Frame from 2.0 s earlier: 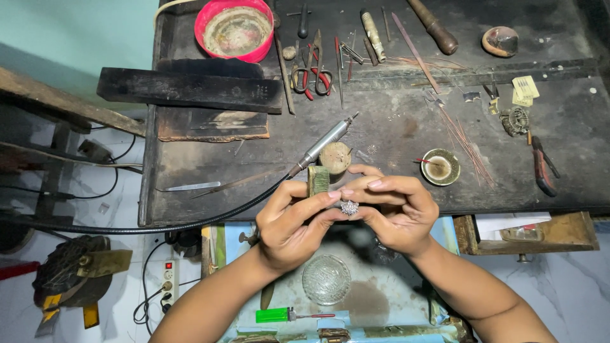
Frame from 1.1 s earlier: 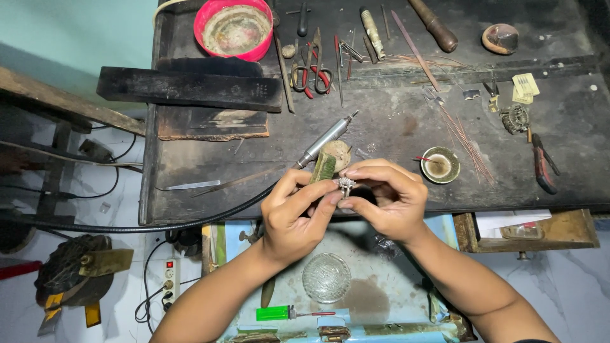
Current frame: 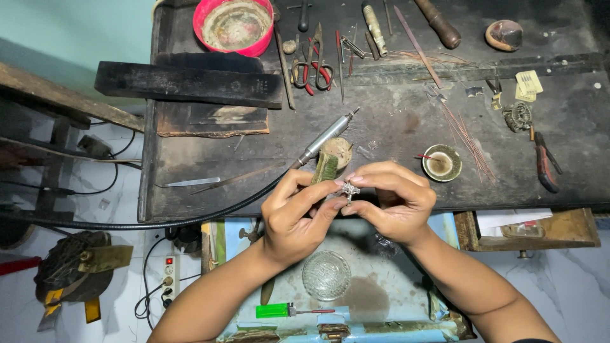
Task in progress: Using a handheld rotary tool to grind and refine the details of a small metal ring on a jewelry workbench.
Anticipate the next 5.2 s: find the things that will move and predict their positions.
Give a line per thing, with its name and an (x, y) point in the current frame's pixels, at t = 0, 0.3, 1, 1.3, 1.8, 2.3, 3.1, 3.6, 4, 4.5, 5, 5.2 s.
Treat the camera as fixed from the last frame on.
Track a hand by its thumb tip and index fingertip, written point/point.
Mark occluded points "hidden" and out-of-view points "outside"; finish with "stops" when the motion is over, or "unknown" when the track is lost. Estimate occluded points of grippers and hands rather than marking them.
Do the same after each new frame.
wooden brush with greenish brass bristles: (325, 170) (323, 171) (332, 176) (335, 176) (333, 177) (327, 185) (332, 181) (328, 176) (323, 178) stops
left hand: (340, 193)/(339, 183) (342, 200)/(336, 184) (342, 197)/(345, 190) (345, 199)/(347, 194) (344, 200)/(346, 194) (343, 210)/(344, 201) (344, 203)/(343, 198) (345, 202)/(344, 190) (341, 201)/(340, 191) stops
right hand: (341, 206)/(354, 183) (343, 205)/(355, 184) (352, 217)/(362, 192) (350, 220)/(365, 188) (350, 218)/(363, 192) (347, 217)/(358, 193) (352, 220)/(365, 189) (350, 220)/(359, 192) (345, 215)/(355, 189) stops

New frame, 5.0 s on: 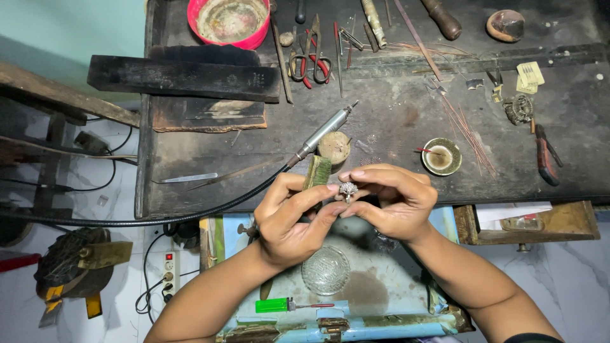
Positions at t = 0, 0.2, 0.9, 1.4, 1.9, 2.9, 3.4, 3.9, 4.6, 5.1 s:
left hand: (340, 198)/(334, 184) (340, 197)/(335, 185) (340, 194)/(344, 188) (341, 196)/(344, 190) (344, 199)/(344, 188) (344, 200)/(344, 189) (345, 201)/(345, 190) (344, 200)/(344, 187) (345, 200)/(341, 180) (334, 198)/(333, 178)
right hand: (341, 208)/(354, 177) (339, 209)/(352, 181) (348, 219)/(360, 185) (351, 223)/(359, 183) (352, 224)/(360, 183) (348, 222)/(360, 186) (347, 224)/(360, 187) (349, 222)/(359, 184) (359, 213)/(363, 184) (353, 197)/(357, 178)

